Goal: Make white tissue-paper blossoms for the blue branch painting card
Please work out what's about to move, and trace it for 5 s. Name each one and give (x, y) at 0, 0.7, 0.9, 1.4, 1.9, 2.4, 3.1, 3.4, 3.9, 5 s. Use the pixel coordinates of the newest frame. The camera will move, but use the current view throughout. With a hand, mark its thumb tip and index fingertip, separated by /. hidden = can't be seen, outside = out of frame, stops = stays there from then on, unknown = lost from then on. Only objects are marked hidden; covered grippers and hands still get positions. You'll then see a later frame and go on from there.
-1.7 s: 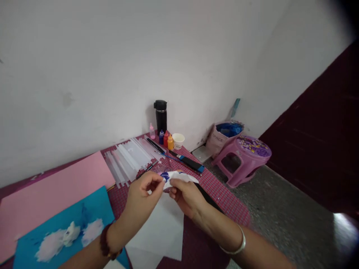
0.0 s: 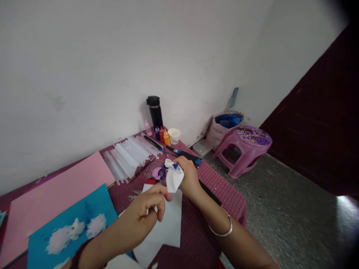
crumpled white tissue with blue paint blots: (174, 174) (180, 178) (184, 171) (175, 174) (169, 169) (173, 171) (175, 175) (173, 172) (173, 164) (184, 158)
left hand: (154, 213)/(161, 223) (164, 210)/(166, 200) (157, 184)/(162, 181) (163, 175)/(160, 176) (154, 174)/(157, 178) (162, 175)/(159, 177) (163, 174)/(166, 172) (165, 175)/(169, 171) (165, 169)/(171, 164) (159, 164)/(162, 163)
right hand: (171, 170)/(170, 168) (173, 171)/(178, 170) (176, 168)/(179, 165) (170, 174)/(171, 168) (172, 167)/(170, 167) (169, 170)/(173, 169) (166, 174)/(171, 169) (165, 177)/(169, 168) (174, 171)/(171, 157) (180, 162)/(182, 159)

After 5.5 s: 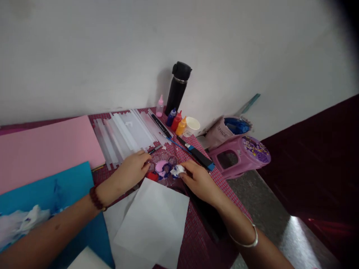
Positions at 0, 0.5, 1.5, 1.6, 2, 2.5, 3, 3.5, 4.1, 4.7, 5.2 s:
crumpled white tissue with blue paint blots: (178, 171) (184, 164) (176, 160) (175, 161) (177, 163) (176, 166) (182, 163) (180, 162) (166, 191) hidden hidden
left hand: (149, 163)/(153, 165) (155, 160)/(157, 158) (161, 161)/(159, 165) (161, 161)/(159, 165) (161, 161)/(159, 166) (161, 161)/(159, 167) (161, 162)/(160, 168) (160, 159)/(163, 164) (146, 212)/(150, 191) unknown
right hand: (181, 174)/(176, 173) (188, 167)/(184, 167) (180, 158)/(178, 160) (180, 158)/(179, 160) (179, 163)/(180, 165) (177, 167)/(177, 167) (183, 164)/(183, 163) (180, 162)/(181, 161) (159, 211)/(163, 190) unknown

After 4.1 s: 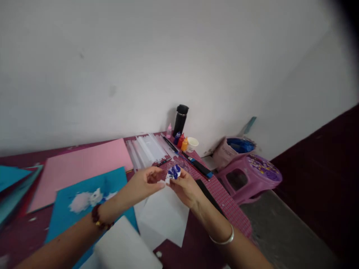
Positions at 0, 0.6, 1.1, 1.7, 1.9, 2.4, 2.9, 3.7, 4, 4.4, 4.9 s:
crumpled white tissue with blue paint blots: (173, 173) outside outside (85, 225) (113, 228) (113, 236) (136, 182) (156, 160) (164, 161) (166, 159) (169, 161)
white tissue sheet: (165, 214) (165, 214) (165, 214) (165, 214) (165, 214) (165, 214) (166, 212) (225, 183) (191, 185) (192, 177) (197, 175)
thick folded stack of white tissue paper: (125, 245) (125, 245) (125, 245) (125, 245) (132, 258) outside outside outside hidden hidden hidden
left hand: (163, 184)/(164, 176) outside outside (80, 239)/(81, 241) (102, 239)/(109, 231) (102, 256)/(106, 242) (138, 189)/(133, 190) (157, 164)/(154, 167) (164, 163)/(164, 164) (165, 161)/(166, 162) (167, 162)/(169, 164)
right hand: (169, 179)/(172, 174) outside (84, 227)/(77, 228) outside outside outside (160, 192)/(165, 178) (217, 181)/(217, 178) (190, 181)/(188, 179) (191, 174)/(188, 170) (194, 173)/(193, 167)

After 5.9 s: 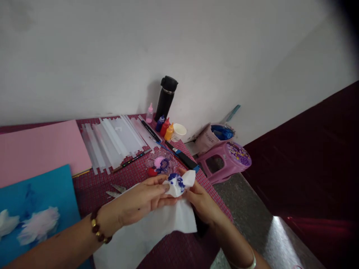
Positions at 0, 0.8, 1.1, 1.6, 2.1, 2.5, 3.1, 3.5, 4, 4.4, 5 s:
crumpled white tissue with blue paint blots: (175, 185) (139, 153) (145, 155) (145, 157) (147, 155) (148, 155) (148, 156) (149, 154) (151, 159) (162, 169) (166, 170)
white tissue sheet: (185, 208) (191, 188) (164, 165) (155, 168) (160, 168) (162, 170) (180, 174) (176, 178) (176, 174) (177, 164) (177, 164)
left hand: (173, 186)/(176, 182) (141, 158)/(140, 159) (146, 157)/(147, 159) (144, 158)/(143, 162) (143, 156)/(143, 160) (144, 155)/(145, 159) (146, 156)/(144, 162) (148, 156)/(148, 160) (151, 162)/(151, 164) (159, 171)/(162, 167) (164, 172)/(161, 171)
right hand: (183, 186)/(183, 169) (187, 175)/(185, 173) (165, 166)/(161, 168) (156, 167)/(153, 170) (161, 167)/(160, 169) (162, 167)/(158, 172) (175, 167)/(169, 160) (174, 168)/(176, 166) (179, 165)/(176, 165) (177, 164)/(179, 153) (175, 166)/(175, 151)

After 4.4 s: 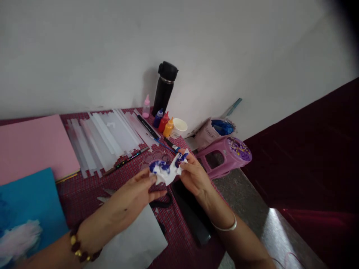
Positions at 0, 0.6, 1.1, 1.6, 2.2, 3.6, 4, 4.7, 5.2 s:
crumpled white tissue with blue paint blots: (161, 172) (165, 173) (156, 163) (154, 165) (137, 151) (144, 160) (141, 162) (141, 170) (127, 174)
white tissue sheet: (178, 164) (178, 164) (165, 170) (169, 176) (175, 169) (154, 180) (171, 171) (153, 173) (134, 176)
left hand: (157, 175)/(161, 169) (163, 177)/(160, 175) (154, 169)/(151, 168) (151, 167)/(155, 165) (137, 155)/(138, 158) (139, 160)/(141, 164) (138, 162)/(138, 167) (142, 177)/(136, 188) (119, 183)/(124, 190)
right hand: (178, 165)/(180, 152) (175, 167)/(175, 150) (166, 179)/(165, 158) (168, 177)/(169, 170) (180, 170)/(180, 169) (159, 180)/(153, 185) (171, 172)/(171, 167) (158, 177)/(154, 174) (139, 179)/(134, 173)

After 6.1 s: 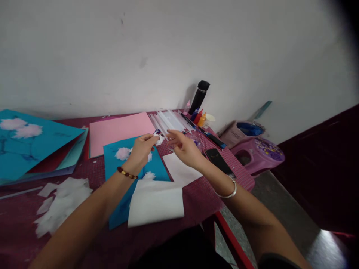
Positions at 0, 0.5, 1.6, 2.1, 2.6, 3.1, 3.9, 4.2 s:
crumpled white tissue with blue paint blots: (159, 137) (166, 136) (184, 138) (183, 136) (181, 135) (181, 136) (182, 130) (186, 131)
white tissue sheet: (161, 139) (167, 138) (185, 139) (184, 137) (182, 137) (182, 137) (183, 132) (187, 132)
white tissue sheet: (181, 170) (178, 165) (199, 141) (200, 141) (200, 142) (206, 138) (206, 143) (202, 146)
left hand: (160, 137)/(157, 141) (167, 135)/(165, 138) (185, 138)/(184, 140) (184, 135)/(183, 136) (181, 134)/(182, 136) (182, 134)/(182, 135) (182, 129)/(182, 130) (187, 131)/(185, 134)
right hand: (178, 147)/(168, 132) (185, 175)/(182, 176) (204, 141)/(199, 140) (201, 147)/(195, 144) (201, 144)/(195, 144) (206, 138)/(206, 139) (207, 142)/(203, 139) (203, 145)/(197, 142)

